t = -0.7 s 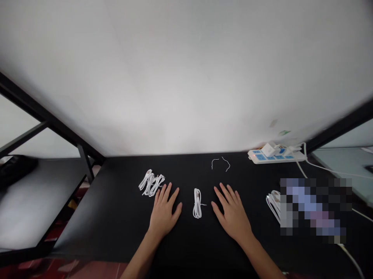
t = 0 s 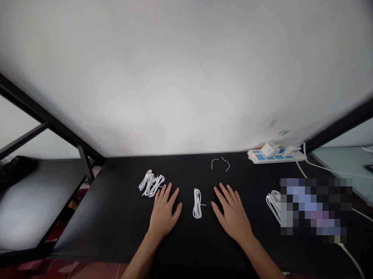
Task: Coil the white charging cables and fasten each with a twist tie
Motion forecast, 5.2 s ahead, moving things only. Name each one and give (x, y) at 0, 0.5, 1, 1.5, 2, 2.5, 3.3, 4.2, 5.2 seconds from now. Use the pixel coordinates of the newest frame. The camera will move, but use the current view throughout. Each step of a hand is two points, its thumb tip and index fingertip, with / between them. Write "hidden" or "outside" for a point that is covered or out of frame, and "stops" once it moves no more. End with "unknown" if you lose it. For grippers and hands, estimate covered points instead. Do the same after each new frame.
white charging cable: (197, 204) (197, 204) (198, 203) (163, 191) stops
white charging cable: (273, 208) (273, 208) (273, 208) (281, 212) (220, 205) (217, 206) (209, 202) (202, 191) (204, 202)
right hand: (214, 203)/(214, 188) (214, 203)/(214, 188) (214, 202)/(214, 189) (283, 218)/(288, 215) (225, 216)/(220, 217) (216, 214)/(220, 211) (210, 206)/(210, 200) (259, 190)/(259, 189) (209, 199)/(209, 198)

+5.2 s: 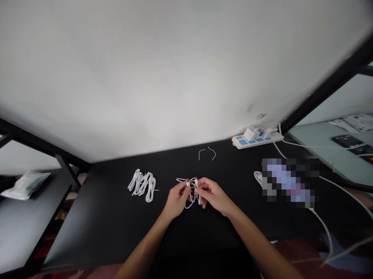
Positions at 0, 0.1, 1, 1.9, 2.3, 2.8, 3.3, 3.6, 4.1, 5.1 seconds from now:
white charging cable: (190, 191) (189, 191) (189, 191) (189, 191) (189, 191) (188, 192) (192, 179) (189, 172) (189, 173) (189, 181)
left hand: (192, 185)/(195, 182) (191, 185)/(193, 182) (191, 187)/(197, 188) (191, 193)/(196, 191) (191, 192)/(196, 190) (180, 184)/(183, 179) (80, 180)/(71, 171) (135, 185)/(134, 181) (150, 197)/(149, 192) (148, 189)/(148, 185)
right hand: (194, 188)/(196, 187) (192, 188)/(194, 188) (191, 188)/(191, 187) (194, 193)/(197, 197) (193, 192)/(196, 195) (199, 190)/(196, 189) (289, 165)/(285, 155) (248, 170)/(248, 165) (229, 180)/(228, 176) (224, 175)/(222, 172)

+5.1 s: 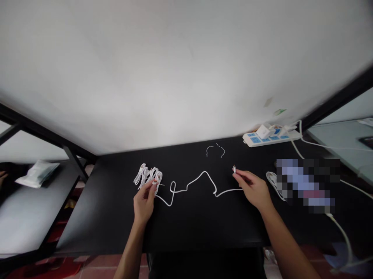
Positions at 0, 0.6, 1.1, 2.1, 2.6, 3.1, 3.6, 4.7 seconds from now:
white charging cable: (196, 179) (196, 177) (194, 179) (196, 181) (188, 177) (190, 179) (197, 191) (190, 183)
left hand: (155, 185)/(155, 180) (157, 184)/(156, 181) (185, 171)/(185, 170) (201, 190)/(199, 179) (187, 173)/(186, 171) (189, 179)/(194, 172) (198, 198)/(200, 184) (189, 180)/(194, 180)
right hand: (235, 175)/(232, 172) (234, 177)/(234, 174) (214, 182)/(212, 175) (191, 178)/(195, 177) (199, 186)/(197, 178) (198, 184)/(196, 175) (200, 184)/(196, 185) (193, 186)/(190, 170)

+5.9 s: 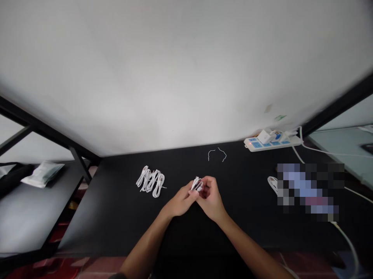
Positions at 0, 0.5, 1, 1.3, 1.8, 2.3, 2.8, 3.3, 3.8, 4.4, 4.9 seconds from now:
white charging cable: (196, 185) (202, 195) (202, 197) (201, 198) (201, 191) (194, 186) (187, 180) (189, 177) (188, 178) stops
white twist tie: (209, 152) (209, 152) (209, 152) (209, 152) (209, 152) (209, 155) (199, 167) (186, 183) hidden hidden (190, 185)
right hand: (192, 191)/(200, 182) (198, 191)/(195, 186) (204, 186)/(207, 198) (202, 187)/(203, 196) (203, 178)/(201, 180) (212, 151)/(211, 154) (193, 179)/(191, 180) (190, 186)/(183, 181) (190, 185)/(184, 188) (188, 183)/(193, 185) (197, 186)/(193, 183)

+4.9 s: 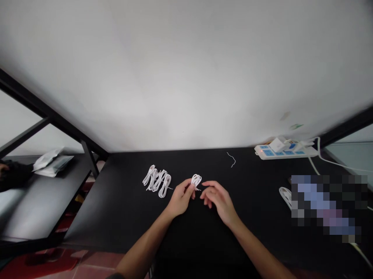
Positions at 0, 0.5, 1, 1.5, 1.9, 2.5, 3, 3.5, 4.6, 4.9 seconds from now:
white charging cable: (195, 183) (197, 188) (197, 188) (197, 189) (197, 190) (198, 192) (202, 194) stops
white twist tie: (198, 189) (199, 190) (200, 190) (200, 191) (201, 190) (201, 193) (205, 195) stops
left hand: (195, 184)/(199, 185) (201, 188)/(202, 194) (198, 189)/(198, 184) (200, 193)/(199, 185) (200, 193)/(199, 186) (201, 195)/(200, 189) (206, 195)/(202, 186) (194, 189)/(195, 181) (189, 195)/(191, 181) (188, 194)/(191, 182)
right hand: (206, 190)/(201, 187) (202, 194)/(200, 200) (199, 187)/(203, 194) (203, 188)/(203, 196) (205, 190)/(203, 192) (204, 191)/(204, 194) (215, 186)/(215, 191) (219, 188)/(218, 179) (220, 194)/(222, 180) (221, 193)/(221, 180)

